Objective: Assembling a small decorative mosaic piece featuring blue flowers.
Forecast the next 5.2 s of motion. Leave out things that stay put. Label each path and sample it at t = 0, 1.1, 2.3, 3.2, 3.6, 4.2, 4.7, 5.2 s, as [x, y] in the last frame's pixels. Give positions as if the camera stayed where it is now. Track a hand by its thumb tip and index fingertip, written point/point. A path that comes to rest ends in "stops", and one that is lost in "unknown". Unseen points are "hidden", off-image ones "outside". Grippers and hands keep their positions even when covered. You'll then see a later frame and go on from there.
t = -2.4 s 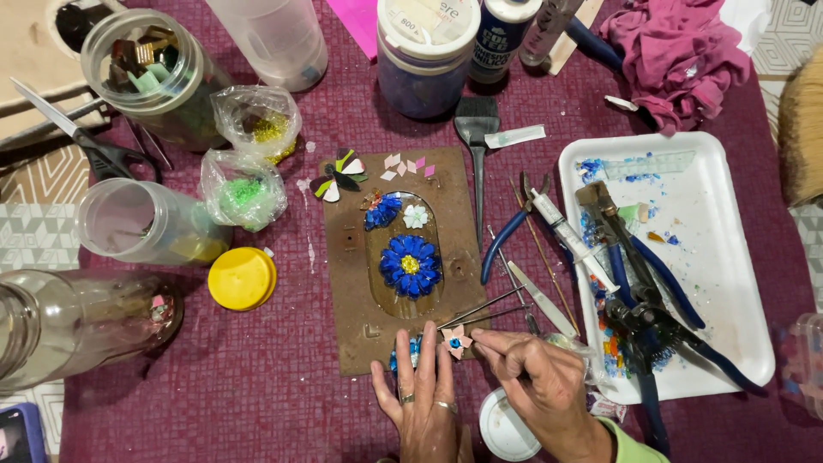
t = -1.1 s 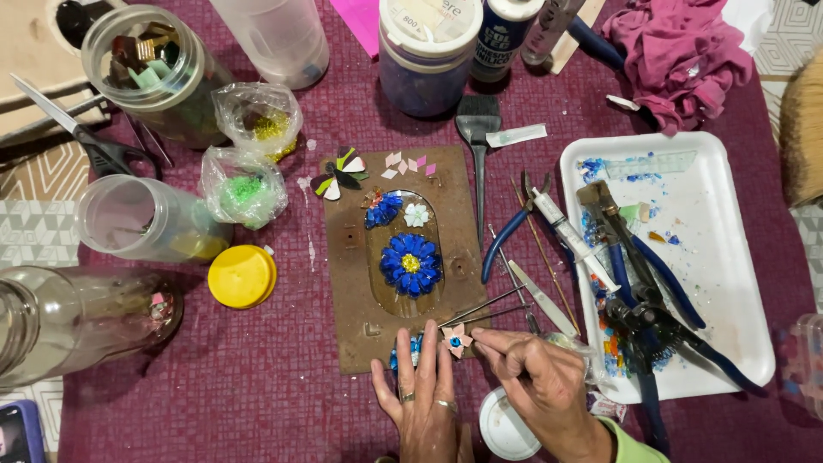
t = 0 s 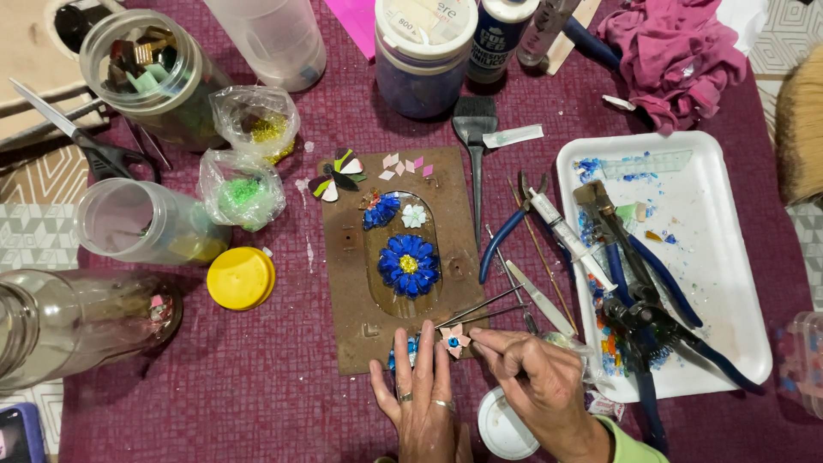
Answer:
flat metal nail file: [540, 298] [540, 298] [540, 298] [540, 298] [540, 298] [539, 298] [545, 287] [598, 343]
white plastic syringe: [567, 237] [567, 237] [567, 237] [567, 237] [567, 237] [547, 249] [553, 253] [553, 253]
left hand: [466, 400]/[436, 344] [450, 410]/[421, 347] [450, 398]/[423, 346] [418, 387]/[420, 373] [419, 388]/[422, 374] [420, 394]/[425, 377] [418, 396]/[422, 378] [421, 408]/[387, 377]
right hand: [484, 348]/[514, 363] [482, 347]/[514, 363] [483, 347]/[516, 362] [615, 313]/[620, 293] [568, 302]/[577, 305] [571, 294]/[582, 294] [558, 321]/[563, 305] [602, 364]/[610, 338]

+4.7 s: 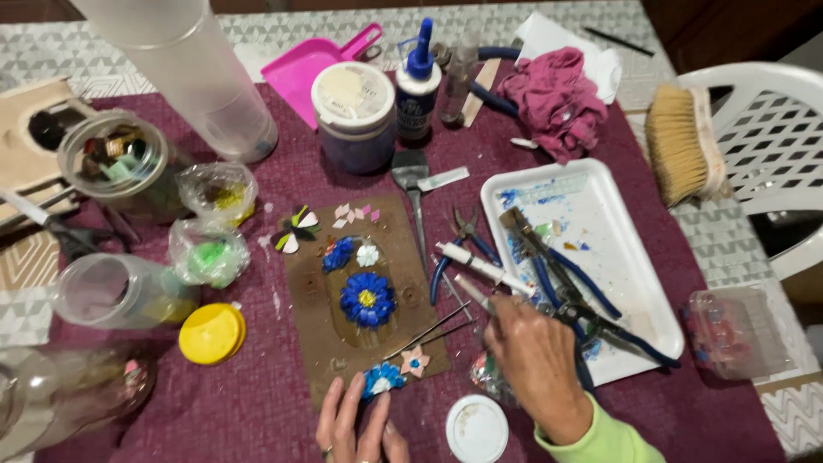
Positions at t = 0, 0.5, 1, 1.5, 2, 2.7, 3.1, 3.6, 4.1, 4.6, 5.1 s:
flat metal nail file: [478, 297] [523, 337] [418, 446] [418, 431] [416, 412] [454, 447] [418, 458] [426, 443] [442, 452] stops
left hand: [381, 415]/[381, 396] [384, 425]/[347, 397] [385, 442]/[381, 407] [371, 424]/[334, 405] [381, 413]/[346, 397] [433, 455]/[427, 448] outside/[424, 445] [404, 439]/[402, 431] [409, 432]/[423, 409] stops
right hand: [493, 325]/[495, 311] [531, 355]/[532, 331] [446, 449]/[437, 439] [452, 448]/[432, 441] [444, 436]/[425, 427] [449, 456]/[453, 446] [452, 449]/[438, 414] [451, 449]/[446, 424] [476, 339]/[491, 322] [479, 334]/[492, 322] [490, 327]/[503, 325]

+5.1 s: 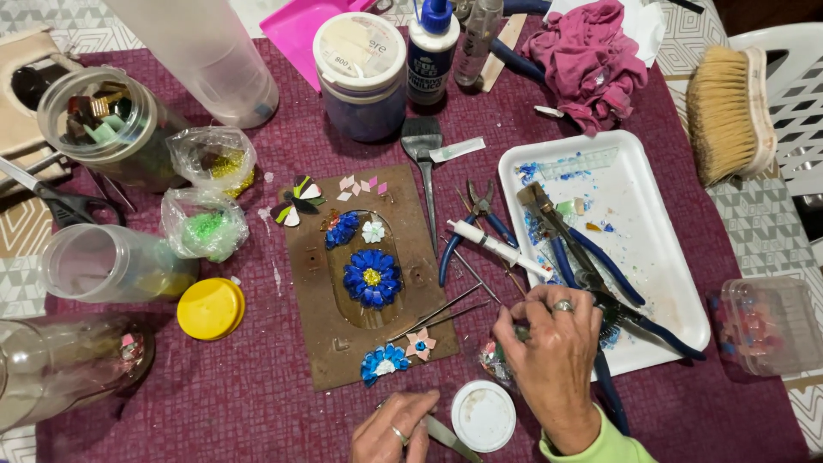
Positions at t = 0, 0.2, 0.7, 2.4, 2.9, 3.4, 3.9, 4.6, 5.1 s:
thin metal spatula tool: [475, 274] [484, 280] [507, 268] [445, 447] [448, 390] [442, 392] stops
left hand: [420, 421]/[432, 396] [419, 419]/[429, 394] [418, 412]/[425, 389] [417, 439]/[424, 440] [367, 392]/[348, 358] [383, 398]/[358, 353] [381, 404]/[355, 351] [380, 410]/[350, 350] [382, 409]/[349, 347]
right hand: [504, 316]/[518, 315] [510, 312]/[524, 309] [542, 284]/[555, 289] [472, 441]/[460, 422] [495, 426]/[476, 401] [479, 420]/[466, 402] [477, 424]/[464, 400] [472, 422]/[459, 398] [472, 418]/[459, 396]

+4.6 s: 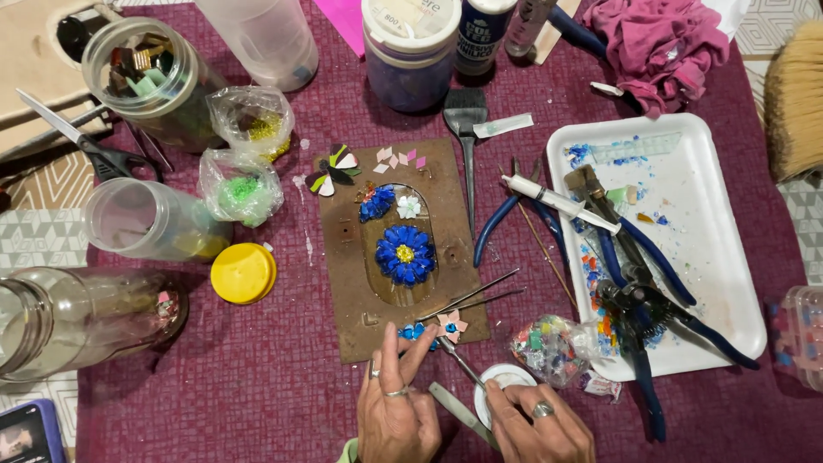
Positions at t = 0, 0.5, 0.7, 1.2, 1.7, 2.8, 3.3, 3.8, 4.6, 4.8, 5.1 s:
right hand: [501, 410]/[490, 385] [501, 406]/[490, 383] [501, 407]/[489, 384] [500, 403]/[490, 383] [495, 402]/[489, 382] [486, 401]/[487, 380] [488, 395]/[492, 376] [491, 391]/[498, 378] [485, 391]/[493, 378] stops

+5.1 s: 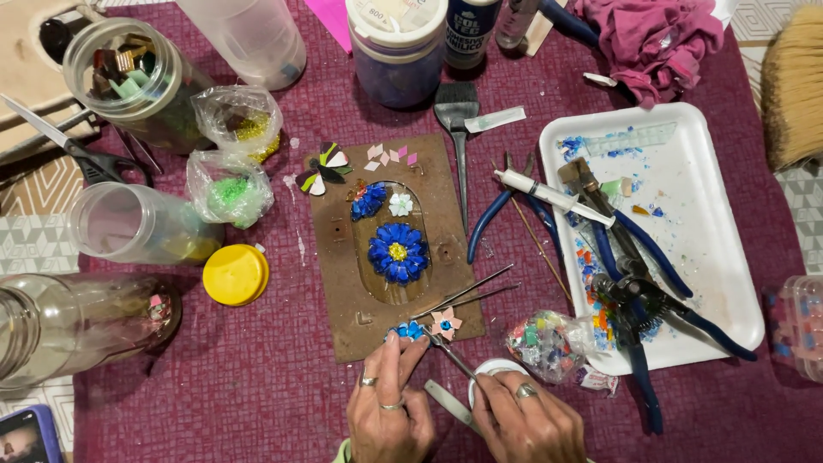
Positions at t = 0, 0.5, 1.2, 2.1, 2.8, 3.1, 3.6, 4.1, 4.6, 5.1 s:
right hand: [479, 391]/[486, 377] [477, 390]/[485, 376] [468, 379]/[479, 370] [467, 377]/[477, 367] stops

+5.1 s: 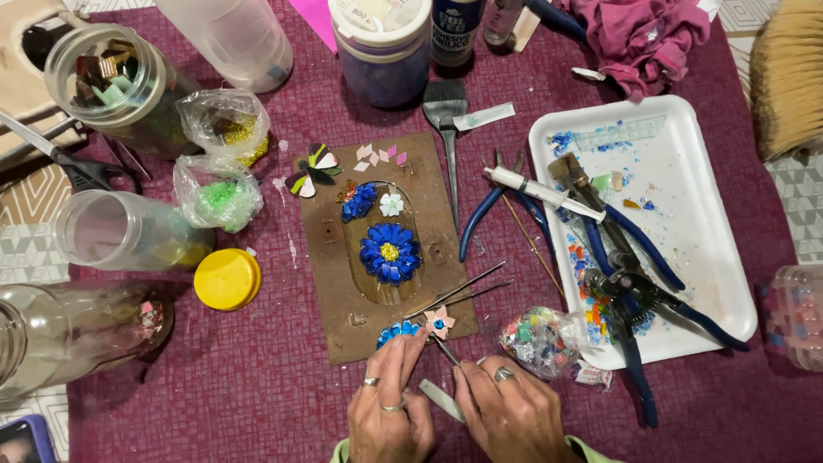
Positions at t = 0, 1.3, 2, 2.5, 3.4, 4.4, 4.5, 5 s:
thin metal spatula tool: [455, 363] [456, 365] [455, 363] [456, 364] [461, 389] stops
left hand: [401, 384]/[393, 336] [402, 383]/[395, 336] [403, 385]/[396, 336] [402, 384]/[397, 336] [389, 390]/[352, 393] [352, 316]/[315, 312] [342, 320]/[323, 318] [323, 335]/[326, 310]
right hand: [458, 377]/[466, 366] [454, 378]/[466, 360] [456, 376]/[468, 369] [454, 377]/[468, 366] [564, 342]/[571, 325] [545, 277]/[535, 247] [542, 271]/[526, 237] [526, 283]/[521, 255]

